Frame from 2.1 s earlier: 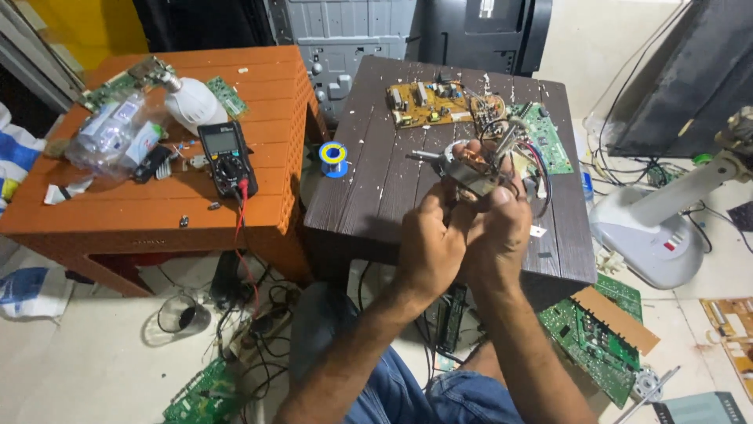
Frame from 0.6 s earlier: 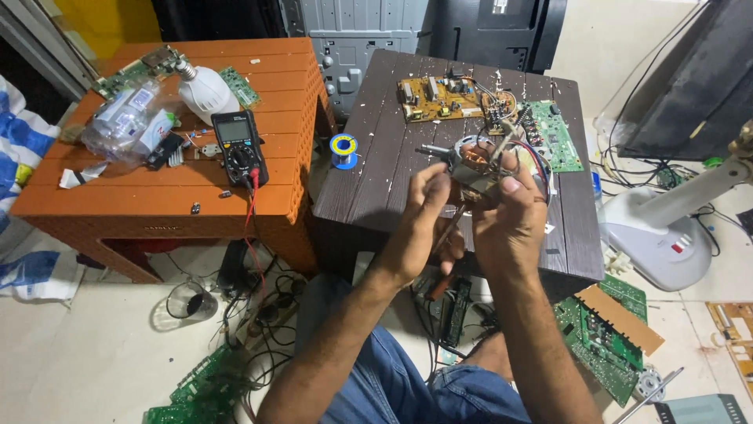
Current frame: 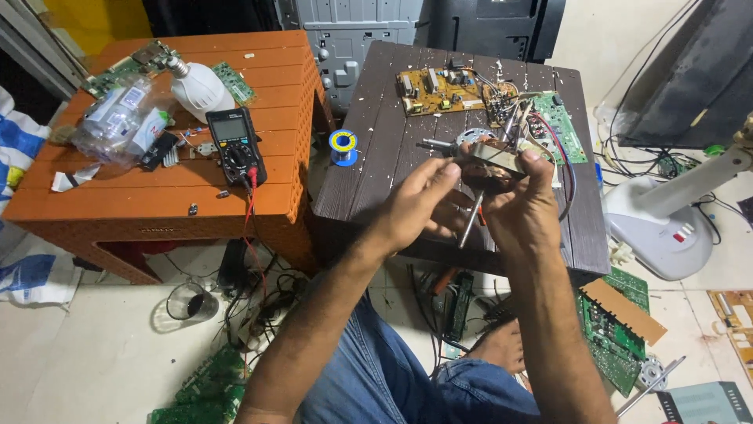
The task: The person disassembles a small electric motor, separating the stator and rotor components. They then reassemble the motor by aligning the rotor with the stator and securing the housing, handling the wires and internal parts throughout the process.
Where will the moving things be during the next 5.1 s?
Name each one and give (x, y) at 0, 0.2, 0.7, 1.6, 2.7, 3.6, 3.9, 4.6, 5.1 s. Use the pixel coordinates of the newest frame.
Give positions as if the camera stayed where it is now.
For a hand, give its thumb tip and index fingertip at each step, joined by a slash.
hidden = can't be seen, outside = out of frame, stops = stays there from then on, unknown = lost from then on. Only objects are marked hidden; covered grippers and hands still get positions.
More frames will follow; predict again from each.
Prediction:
motor stator with copper windings, rotor shaft and wires: (494, 164) (483, 166) (453, 186) (395, 187) (448, 90) (462, 118) (469, 121) (479, 129) (482, 130)
round silver motor end housing: (474, 139) (474, 139) (474, 139) (474, 139) (487, 143) (536, 68) (544, 70) (544, 75) (537, 81)
left hand: (452, 162)/(457, 161) (447, 157)/(470, 150) (415, 163)/(459, 181) (375, 201)/(381, 149) (411, 76)/(449, 114) (434, 84)/(457, 121) (439, 86)/(468, 127) (454, 92)/(469, 134) (457, 87)/(476, 134)
right hand: (528, 151)/(506, 140) (497, 150)/(491, 136) (441, 189)/(460, 154) (449, 230)/(455, 170) (475, 174)/(485, 118) (584, 49)/(538, 60) (585, 58)/(551, 59) (585, 62)/(551, 57) (575, 69)/(543, 65)

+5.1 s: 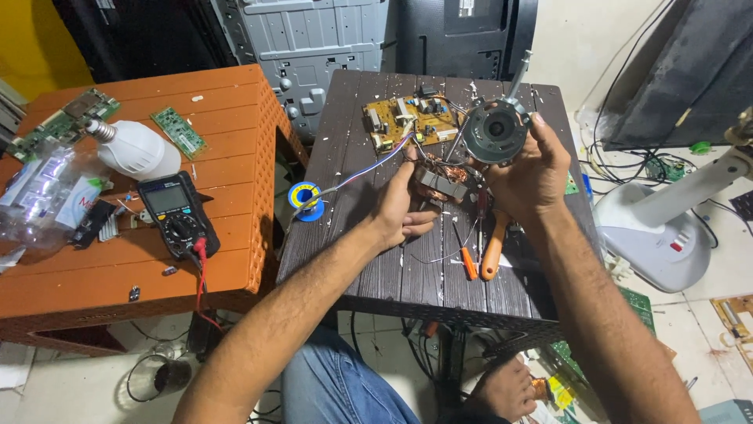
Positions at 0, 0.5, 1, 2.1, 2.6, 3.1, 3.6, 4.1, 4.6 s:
motor stator with copper windings, rotor shaft and wires: (441, 183) (442, 184) (445, 184) (458, 192) (451, 190) stops
round silver motor end housing: (495, 131) (489, 134) (499, 130) (492, 139) (467, 149) (466, 153) (463, 153) (466, 151) (472, 154)
left hand: (408, 137)/(436, 187) (405, 139)/(447, 186) (411, 141)/(444, 193) (434, 159)/(448, 198) (428, 158)/(446, 196) (429, 160)/(443, 198) stops
right hand: (537, 114)/(501, 107) (537, 118)/(495, 112) (545, 112)/(507, 111) (544, 111)/(501, 110) (495, 130)/(472, 123) (486, 136)/(474, 113) (488, 138)/(476, 111) (495, 138)/(483, 103) (500, 147)/(474, 106)

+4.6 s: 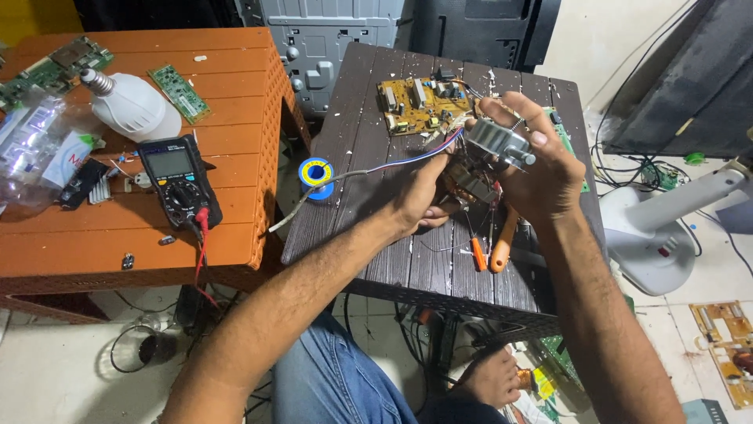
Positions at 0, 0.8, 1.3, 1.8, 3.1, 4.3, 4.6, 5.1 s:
motor stator with copper windings, rotor shaft and wires: (471, 179) (460, 164) (474, 176) (512, 179) (488, 156) (490, 140) (493, 143) (484, 138)
round silver motor end housing: (498, 143) (467, 134) (498, 146) (522, 146) (520, 123) (513, 119) (515, 119) (506, 118)
left hand: (449, 141)/(458, 190) (435, 134)/(465, 172) (466, 140)/(481, 178) (473, 126)/(516, 170) (476, 119)/(489, 138) (507, 156)/(494, 108) (518, 156)/(498, 99) (511, 150)/(497, 97)
right hand: (535, 136)/(506, 91) (526, 114)/(493, 128) (504, 149)/(492, 141) (540, 150)/(504, 154) (516, 125)/(514, 117) (535, 140)/(514, 97) (542, 133)/(519, 102) (542, 125)/(526, 121)

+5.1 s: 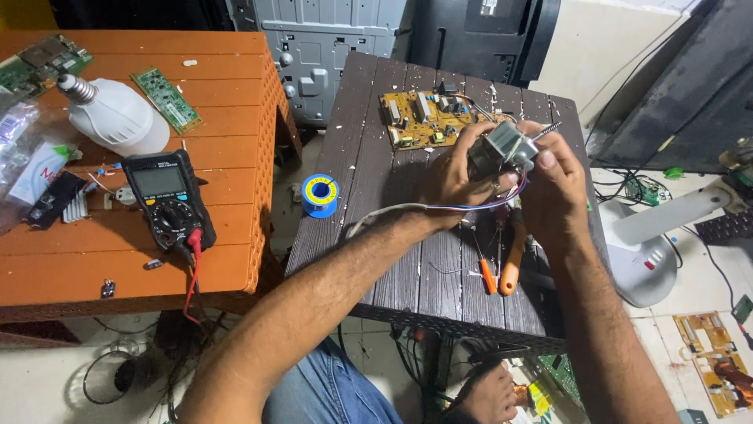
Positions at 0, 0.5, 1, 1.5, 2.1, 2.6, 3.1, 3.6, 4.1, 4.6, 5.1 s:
round silver motor end housing: (511, 144) (513, 144) (514, 143) (499, 140) (499, 139) (497, 140) (516, 135) (507, 136) (522, 130) (513, 128) (506, 128)
left hand: (516, 176)/(501, 122) (503, 159)/(497, 129) (490, 161)/(492, 133) (467, 146)/(477, 172) (473, 144)/(485, 148) (475, 142)/(483, 122) (480, 145)/(489, 120) (485, 151)/(488, 112) (491, 151)/(488, 172) (483, 138)/(488, 162) (489, 150)/(496, 158)
right hand: (546, 153)/(529, 147) (546, 153)/(526, 132) (546, 154)/(523, 123) (517, 158)/(509, 121) (512, 160)/(510, 121) (512, 163)/(510, 122) (525, 152)/(528, 118) (515, 154)/(519, 124) (540, 144)/(538, 127) (508, 165)/(528, 119) (505, 170)/(521, 128)

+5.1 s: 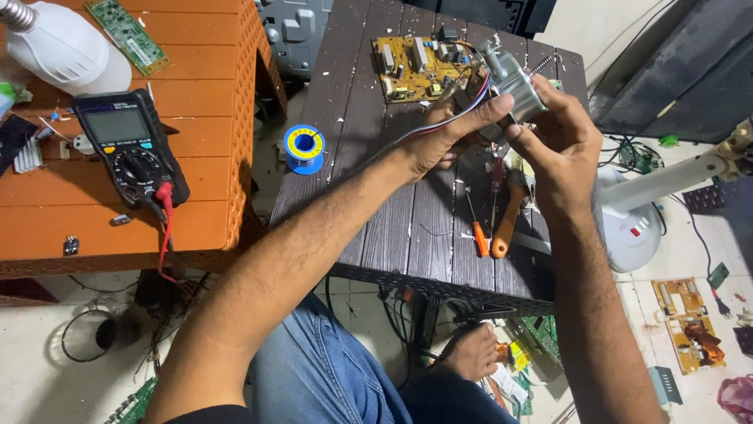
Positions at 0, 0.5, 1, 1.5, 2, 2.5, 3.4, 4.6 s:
motor stator with copper windings, rotor shaft and wires: (486, 112) (484, 116) (484, 116) (484, 115) (496, 123) (489, 126) (493, 130) (499, 137)
round silver motor end housing: (515, 87) (513, 96) (516, 94) (510, 94) (523, 108) (508, 113) (514, 111) (518, 117)
left hand: (498, 110)/(502, 122) (495, 113)/(505, 78) (499, 107)/(488, 78) (499, 84)/(497, 92) (501, 110)/(498, 91) (489, 114)/(489, 86) (493, 107)/(507, 111) (489, 108)/(514, 97)
right hand: (510, 136)/(532, 88) (501, 146)/(527, 103) (497, 137)/(529, 111) (493, 137)/(528, 101) (522, 127)/(529, 96) (520, 117)/(504, 136) (532, 124)/(516, 106) (540, 135)/(522, 91)

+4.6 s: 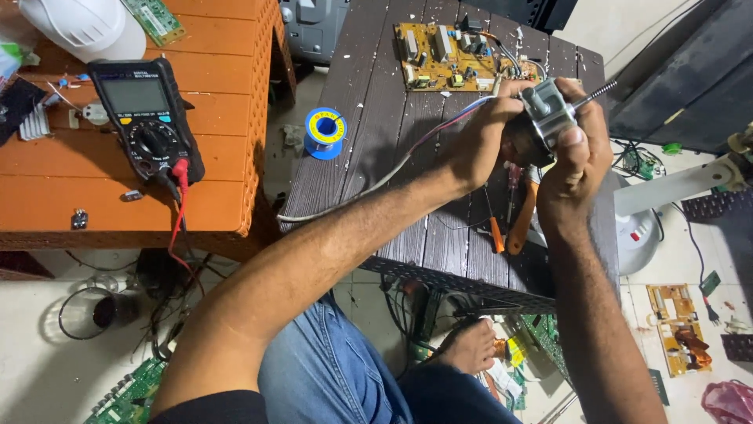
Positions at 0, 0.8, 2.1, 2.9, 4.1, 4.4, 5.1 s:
motor stator with copper windings, rotor shaft and wires: (525, 134) (526, 134) (593, 113) (589, 131) (578, 144) (564, 141) (555, 130)
round silver motor end housing: (549, 114) (556, 114) (598, 72) (582, 98) (587, 109) (571, 104) (569, 97)
left hand: (516, 104)/(540, 94) (527, 90)/(547, 97) (562, 140)/(571, 64) (546, 169)/(575, 80) (571, 190)/(590, 92) (548, 181)/(565, 99) (537, 178)/(557, 100)
right hand: (574, 134)/(553, 87) (567, 131)/(556, 85) (611, 141)/(592, 106) (639, 117)/(596, 123) (644, 131)/(590, 109) (639, 126)/(590, 97) (599, 131)/(593, 90)

